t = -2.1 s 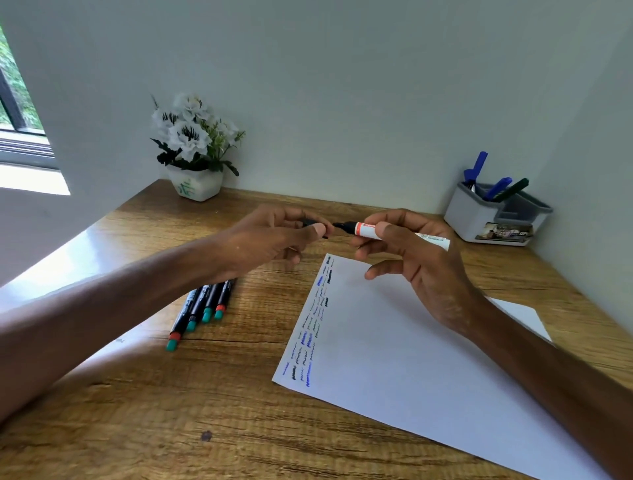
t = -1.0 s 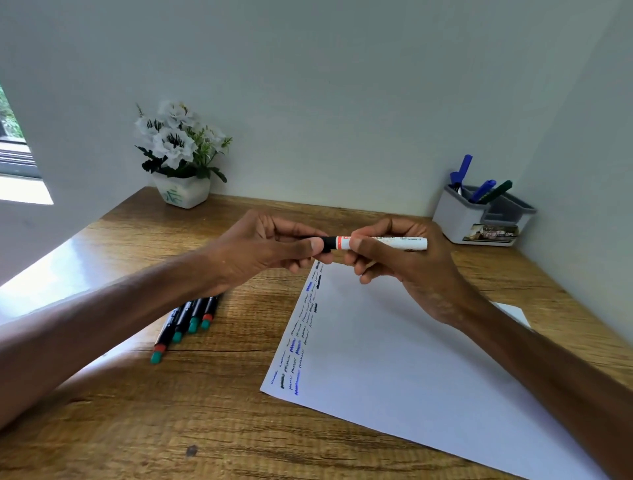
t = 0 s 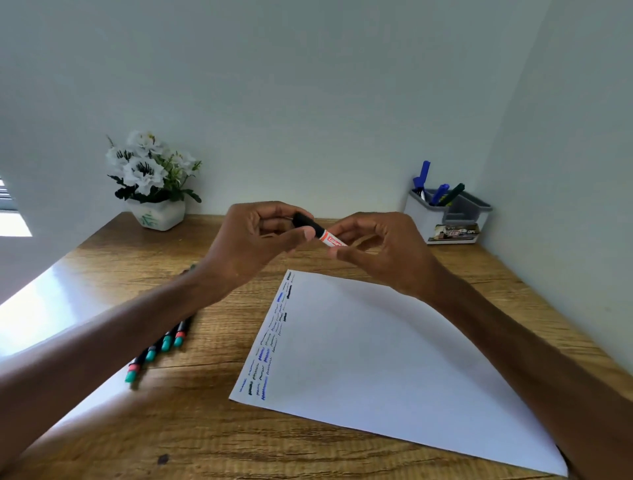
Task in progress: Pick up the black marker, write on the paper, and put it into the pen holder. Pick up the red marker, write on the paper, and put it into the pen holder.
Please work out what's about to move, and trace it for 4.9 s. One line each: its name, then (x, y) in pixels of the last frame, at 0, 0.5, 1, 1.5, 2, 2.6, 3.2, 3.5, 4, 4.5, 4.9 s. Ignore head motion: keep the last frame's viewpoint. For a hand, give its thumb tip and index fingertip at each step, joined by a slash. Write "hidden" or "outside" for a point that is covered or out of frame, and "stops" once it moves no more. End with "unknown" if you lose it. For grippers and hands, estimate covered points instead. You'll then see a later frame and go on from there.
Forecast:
white-barreled black marker: (333, 241) (446, 180) (517, 177) (508, 183) (485, 201) (481, 202) stops
black marker cap: (308, 224) (456, 156) (531, 159) (522, 164) (494, 185) (490, 189) (485, 194) stops
red marker with black barrel: (185, 325) (185, 325) (185, 325) (185, 325) (185, 325) (185, 325) (185, 325) (185, 325) (185, 325) (193, 308) (235, 261)
red marker cap: hidden (203, 276) (203, 276) (203, 276) (203, 276) (203, 276) (203, 276) (203, 276) (203, 276) (237, 267) (264, 260)
left hand: (310, 233)/(310, 218) (383, 246)/(385, 244) (416, 274)/(409, 264) (416, 274)/(411, 260) (416, 273)/(411, 261) (415, 273)/(411, 264) (270, 233)/(273, 235) (230, 248)/(228, 257) (198, 226)/(213, 234) (206, 231)/(219, 245) (215, 231)/(224, 238)
right hand: (332, 250)/(329, 234) (448, 180)/(470, 130) (511, 177)/(546, 142) (506, 180)/(532, 150) (494, 198)/(505, 171) (471, 192)/(475, 168) (303, 285)/(292, 281) (281, 319)/(278, 268) (238, 274)/(224, 257) (220, 292)/(201, 292) (248, 260)/(242, 257)

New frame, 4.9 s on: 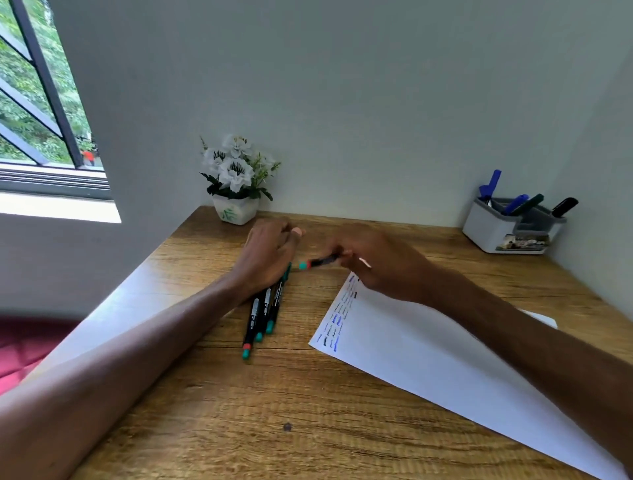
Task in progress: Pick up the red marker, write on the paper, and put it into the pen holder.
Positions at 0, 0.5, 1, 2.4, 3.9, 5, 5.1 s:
red marker with black barrel: (331, 258) (403, 228) (404, 264) (424, 263) (435, 286) (430, 287) (430, 288)
red marker cap: (343, 259) (376, 253) (362, 269) (349, 259) (352, 281) (357, 292) (357, 292)
left hand: (299, 229)/(303, 235) (369, 303)/(376, 283) (373, 282)/(363, 256) (358, 261)/(354, 269) (373, 313)/(360, 299) (375, 308)/(354, 310) (375, 308)/(354, 312)
right hand: (334, 258)/(328, 255) (391, 236)/(393, 231) (397, 262)/(386, 263) (428, 260)/(407, 261) (393, 304)/(396, 308) stops

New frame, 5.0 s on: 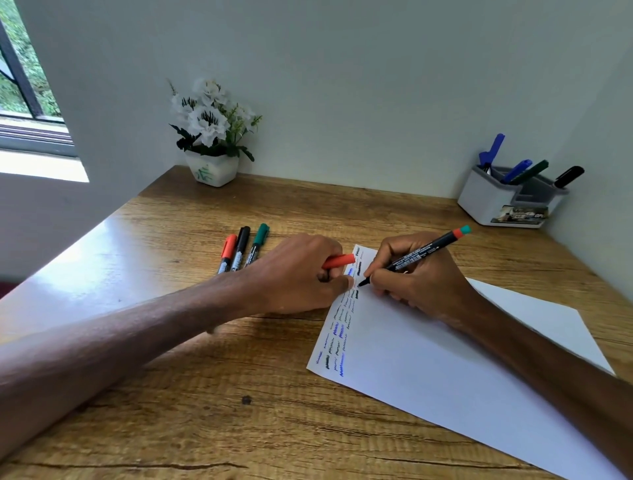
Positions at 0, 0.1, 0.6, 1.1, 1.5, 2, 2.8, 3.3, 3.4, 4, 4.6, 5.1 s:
red marker with black barrel: (416, 255) (416, 257) (417, 254) (416, 252) (416, 250) (426, 233) (426, 233) (417, 232) (416, 234) (384, 227) (572, 142) (624, 131)
red marker cap: (338, 260) (339, 260) (340, 261) (339, 262) (340, 261) (339, 244) (353, 240) (364, 237) (364, 239) (361, 207) (602, 108) outside
left hand: (356, 277)/(332, 279) (356, 277)/(332, 280) (355, 279)/(333, 282) (356, 278)/(333, 281) (355, 279)/(332, 282) (354, 251)/(339, 269) (345, 242)/(357, 248) (358, 243)/(356, 261) (361, 243)/(357, 264) (353, 213)/(354, 208) (432, 255)/(433, 245) (448, 266)/(446, 247)
right hand: (371, 275)/(373, 279) (371, 276)/(373, 279) (373, 272)/(374, 276) (373, 267)/(374, 273) (373, 267)/(375, 273) (384, 238)/(376, 238) (386, 236)/(378, 232) (376, 243)/(373, 237) (374, 247)/(371, 240) (377, 242)/(373, 229) (530, 157)/(594, 87) (617, 123)/outside

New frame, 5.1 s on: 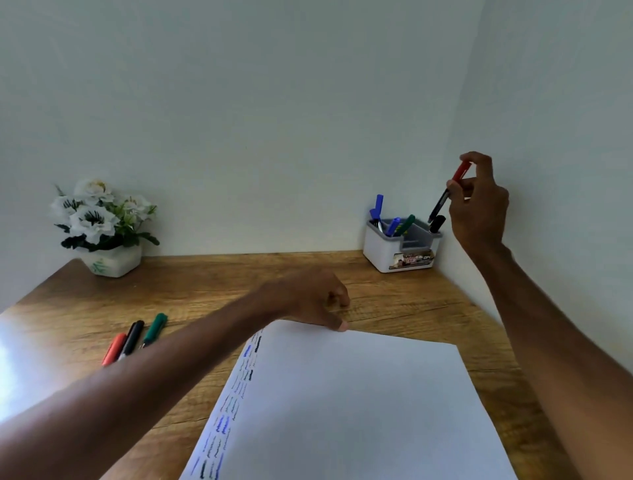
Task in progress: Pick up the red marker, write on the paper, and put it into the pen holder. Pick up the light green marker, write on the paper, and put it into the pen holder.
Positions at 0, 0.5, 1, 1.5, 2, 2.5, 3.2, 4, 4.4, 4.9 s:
red marker with black barrel: (447, 193) (428, 231) (424, 235) (420, 239) stops
red marker cap: (461, 171) (434, 223) (432, 227) (429, 232) stops
green marker with black barrel: (145, 343) (145, 343) (145, 343) (145, 343) (165, 359) (261, 272) (272, 310) (295, 258) (310, 293) (308, 302)
green marker cap: (155, 328) (155, 328) (155, 328) (155, 328) (194, 316) (234, 303) (236, 311) (241, 299) (246, 308) (248, 311)
left hand: (347, 323)/(347, 302) (347, 322)/(347, 303) (322, 311)/(322, 311) (169, 282)/(172, 282) (167, 284)/(171, 282) (222, 309)/(235, 311) (236, 316)/(239, 313) (231, 305)/(235, 313) (236, 312)/(240, 324) (237, 317)/(241, 320)
right hand: (450, 184)/(464, 160) (439, 210)/(437, 206) (382, 227)/(382, 223) (201, 332)/(182, 321) (177, 355)/(150, 352) (252, 285)/(256, 267) (236, 318)/(244, 321) (289, 293)/(284, 270) (281, 285)/(277, 298) (273, 330)/(270, 330)

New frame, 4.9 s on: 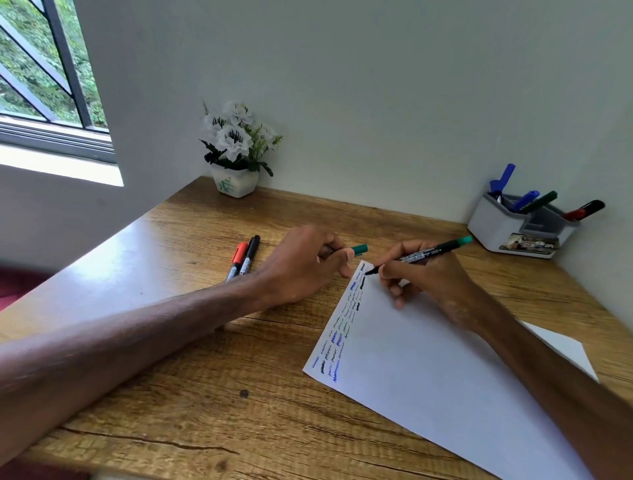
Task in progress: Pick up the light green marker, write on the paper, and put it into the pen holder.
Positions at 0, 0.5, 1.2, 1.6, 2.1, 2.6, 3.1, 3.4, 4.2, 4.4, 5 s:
green marker with black barrel: (419, 255) (416, 261) (416, 258) (416, 257) (415, 256) (437, 246) (431, 238) (436, 235) (413, 239) (413, 240) (385, 247)
green marker cap: (356, 250) (357, 251) (357, 252) (358, 251) (357, 253) (357, 252) (356, 244) (358, 244) (363, 240) (363, 241) (370, 228)
left hand: (350, 252)/(350, 256) (350, 253)/(351, 257) (351, 253)/(351, 257) (350, 255)/(351, 260) (351, 255)/(350, 259) (350, 255)/(351, 259) (353, 250)/(355, 241) (353, 250)/(355, 244) (358, 239)/(353, 261) (362, 235)/(356, 260) (375, 227)/(374, 227)
right hand: (380, 273)/(377, 272) (376, 277)/(379, 284) (374, 273)/(379, 280) (375, 271)/(380, 278) (375, 268)/(378, 276) (392, 250)/(394, 254) (397, 239)/(384, 238) (403, 236)/(389, 234) (382, 239)/(382, 238) (380, 241)/(380, 238) (386, 252)/(383, 236)

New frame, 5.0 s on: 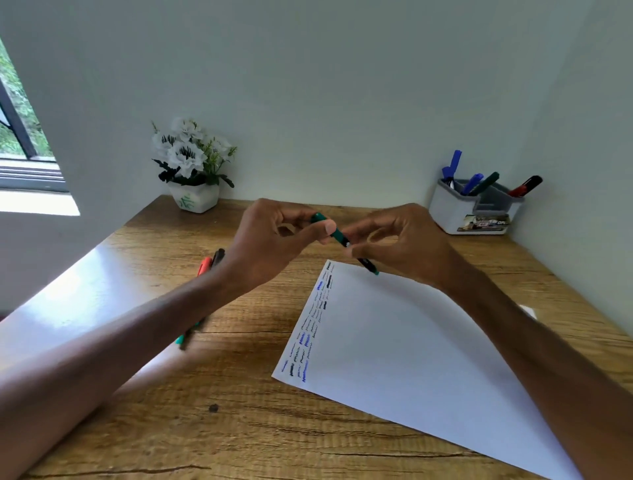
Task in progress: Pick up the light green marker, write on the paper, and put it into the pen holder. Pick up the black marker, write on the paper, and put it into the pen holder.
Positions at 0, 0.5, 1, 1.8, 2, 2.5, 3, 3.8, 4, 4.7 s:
green marker with black barrel: (346, 243) (465, 181) (555, 138) (515, 187) (507, 191) stops
green marker cap: (328, 227) (477, 151) (583, 112) (529, 180) (526, 180) (519, 182) stops
slim black marker with teal end: (215, 264) (215, 264) (215, 264) (215, 264) (215, 264) (215, 264) (215, 264) (279, 241) (329, 217) (338, 244)
left hand: (332, 226)/(332, 226) (408, 231)/(406, 221) (436, 253)/(424, 238) (436, 253)/(428, 235) (435, 253)/(427, 236) (397, 246)/(391, 251) (252, 214)/(247, 222) (272, 229)/(282, 222) (296, 238)/(316, 236) (318, 244)/(322, 231)
right hand: (348, 249)/(344, 233) (461, 174)/(482, 132) (569, 120)/(589, 98) (518, 181)/(523, 167) (521, 175)/(528, 154) (442, 190)/(427, 187) (261, 282)/(240, 267) (277, 243)/(270, 235) (328, 214)/(334, 205) (323, 246)/(338, 263)

